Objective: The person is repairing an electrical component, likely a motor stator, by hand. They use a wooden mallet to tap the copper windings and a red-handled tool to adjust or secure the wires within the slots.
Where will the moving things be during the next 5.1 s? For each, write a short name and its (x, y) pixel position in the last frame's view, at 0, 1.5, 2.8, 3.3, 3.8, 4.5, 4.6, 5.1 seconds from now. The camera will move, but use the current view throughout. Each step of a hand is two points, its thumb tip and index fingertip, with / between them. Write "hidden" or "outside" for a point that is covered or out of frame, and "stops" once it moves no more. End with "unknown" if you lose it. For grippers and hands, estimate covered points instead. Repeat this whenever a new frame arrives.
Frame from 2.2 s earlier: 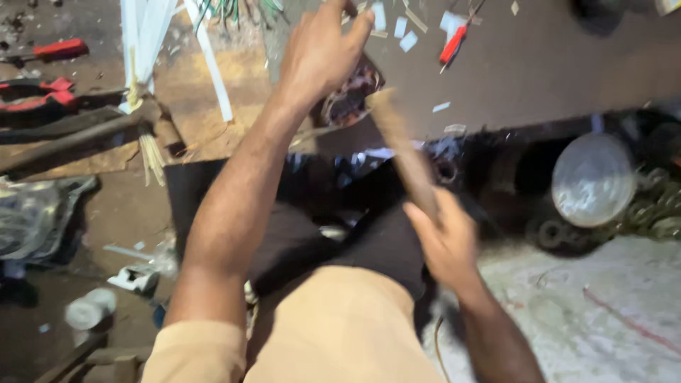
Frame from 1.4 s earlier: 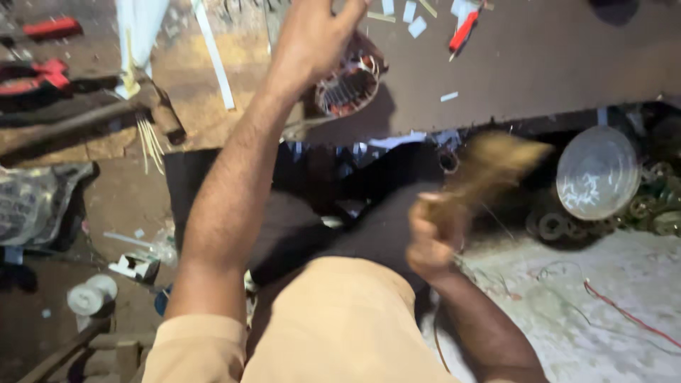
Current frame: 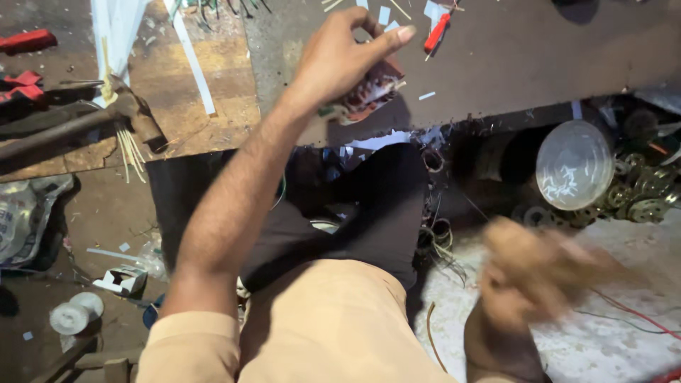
motor stator with copper windings: (366, 89) (365, 92) (348, 90) (368, 90) (379, 75) (380, 79) stops
wooden mallet stick: (559, 266) (492, 206) (446, 161) (490, 169) (585, 321) (508, 161) (489, 183) (411, 155)
left hand: (404, 40)/(377, 38) (406, 26)/(393, 36) (367, 24)/(376, 37) (389, 54)/outside (407, 16)/(369, 2) (389, 14)/(374, 3) (385, 18)/(372, 0) (400, 38)/outside
right hand: (492, 238)/(492, 215) (432, 213)/(455, 195) (421, 216)/(421, 200) (450, 223)/(446, 203) (472, 251)/(496, 232) (425, 214)/(422, 197) (409, 210)/(409, 196) (412, 200)/(425, 189)

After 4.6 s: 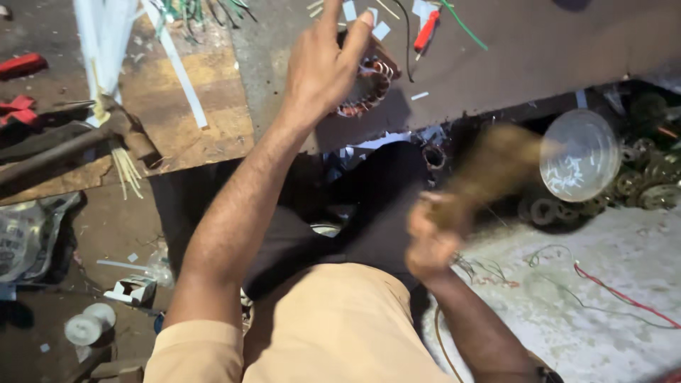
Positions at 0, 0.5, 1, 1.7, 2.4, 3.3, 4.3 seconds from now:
motor stator with copper windings: (366, 81) (372, 81) (348, 92) (350, 82) (353, 83) (334, 92) (337, 84)
wooden mallet stick: (484, 176) (406, 152) (439, 151) (484, 224) (388, 140) (433, 131) (487, 188)
left hand: (367, 18)/(354, 1) (384, 36)/outside (363, 31)/(345, 8) outside/(348, 9) (362, 5)/(350, 5) (333, 15)/(340, 19) outside/(341, 2)
right hand: (406, 207)/(405, 193) (410, 196)/(423, 185) (420, 203)/(426, 191) (405, 217)/(411, 193) (406, 191)/(422, 177) (425, 186)/(427, 169) (402, 212)/(406, 193)

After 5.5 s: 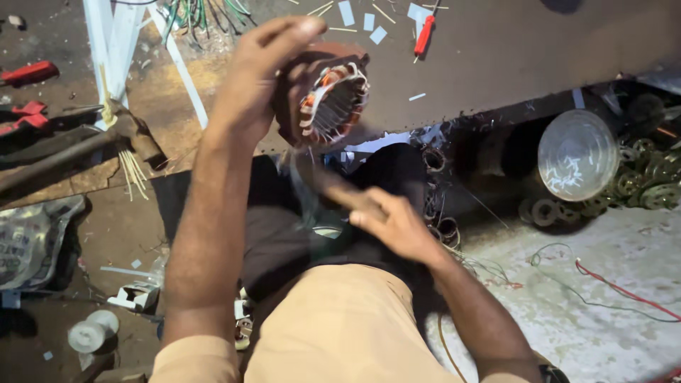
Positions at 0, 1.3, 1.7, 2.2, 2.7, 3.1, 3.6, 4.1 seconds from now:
motor stator with copper windings: (323, 94) (337, 90) (340, 93) (369, 113) (365, 94) (366, 95) (360, 98) (356, 103)
wooden mallet stick: (343, 194) (392, 146) (461, 166) (438, 169) (406, 158) (399, 169) (500, 53) (503, 55)
small red-handled screwdriver: (424, 36) (424, 36) (424, 36) (424, 36) (424, 36) (424, 36) (424, 36) (457, 31)
left hand: (307, 32)/(318, 40) (351, 14)/(340, 16) (363, 20)/(351, 21) (384, 108)/(377, 73) (383, 25)/(368, 28) (375, 29)/(364, 34) (362, 35)/(360, 47) (339, 73)/(355, 66)
right hand: (358, 213)/(363, 203) (390, 205)/(398, 192) (413, 210)/(430, 192) (409, 209)/(408, 199) (399, 208)/(412, 202) (384, 209)/(387, 206) (452, 97)/(473, 90) (432, 38)/(455, 43)

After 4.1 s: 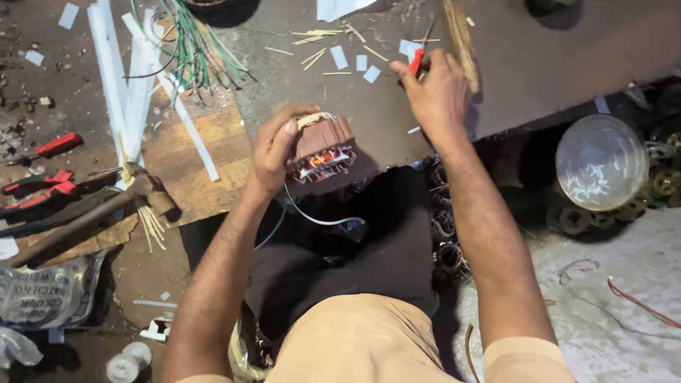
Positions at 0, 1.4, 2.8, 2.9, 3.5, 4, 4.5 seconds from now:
motor stator with copper windings: (319, 147) (321, 154) (326, 157) stops
small red-handled screwdriver: (416, 62) (440, 61) (367, 216) (370, 216) (345, 194) (346, 198) (359, 204)
left hand: (297, 123)/(316, 111) (359, 166)/(323, 127) (363, 145)/(319, 136) (363, 147)/(319, 136) (361, 136)/(322, 120) (364, 142)/(326, 128) (362, 139)/(321, 125)
right hand: (400, 66)/(424, 67) (432, 66)/(443, 56) (358, 204)/(353, 197) (360, 203)/(355, 197) (347, 200)/(352, 202) (350, 200)/(353, 199) (360, 198)/(359, 191)

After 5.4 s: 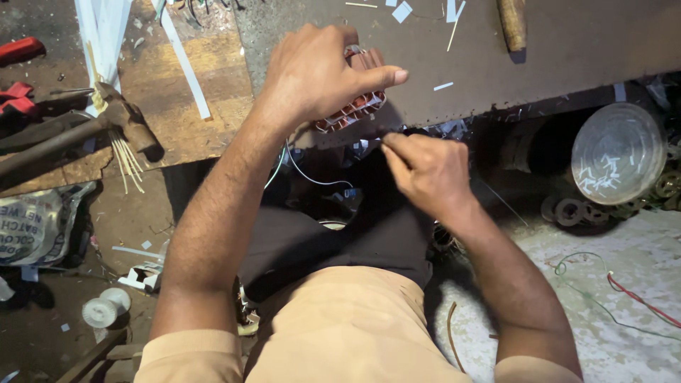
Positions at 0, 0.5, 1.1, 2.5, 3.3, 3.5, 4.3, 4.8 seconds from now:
motor stator with copper windings: (353, 96) (356, 97) (358, 96) (380, 81) (395, 75) (389, 79) (391, 82) (399, 81)
small red-handled screwdriver: (387, 143) (373, 141) (368, 133) (377, 143) (367, 141) (386, 146) (411, 178) (390, 148)
left hand: (402, 76)/(348, 64) (402, 76)/(352, 60) (362, 81)/(352, 39) (396, 65)/(388, 33) (406, 64)/(399, 31) (414, 62)/(394, 33) (427, 71)/(397, 39) (430, 69)/(403, 37)
right hand: (385, 147)/(386, 139) (373, 151)/(378, 153) (371, 154)/(375, 152) (382, 162)/(385, 162) (374, 157)/(372, 143) (388, 160)/(389, 158) (395, 159)/(392, 148) (389, 161)/(392, 160)

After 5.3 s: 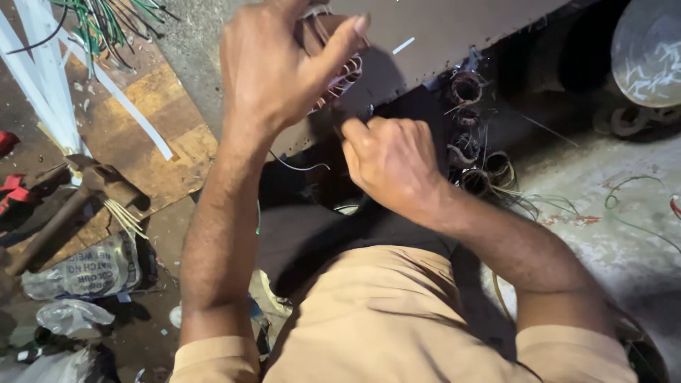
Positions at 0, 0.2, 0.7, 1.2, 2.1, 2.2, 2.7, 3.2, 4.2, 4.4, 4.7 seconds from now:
motor stator with copper windings: (332, 57) (336, 58) (340, 73) (342, 67) (338, 78) (338, 77) (337, 77) (332, 89) stops
small red-handled screwdriver: (343, 119) (337, 117) (383, 165) (353, 131) (382, 172) (377, 169) (372, 171) (344, 142) (384, 168) stops
left hand: (361, 35)/(328, 9) (366, 32)/(328, 9) (387, 38)/(334, 40) (370, 28)/(333, 43) (379, 95)/(316, 54) (379, 90)/(317, 55) (377, 91)/(311, 61) (376, 71)/(320, 35) (373, 71)/(314, 47) (374, 70)/(314, 41) (373, 73)/(318, 39)
right hand: (352, 146)/(361, 147) (356, 145)/(359, 142) (364, 145)/(361, 137) (364, 145)/(369, 150) (362, 158)/(353, 142) (355, 151)/(348, 132) (354, 153)/(343, 133) (352, 147)/(357, 146) (361, 147)/(358, 139) stops

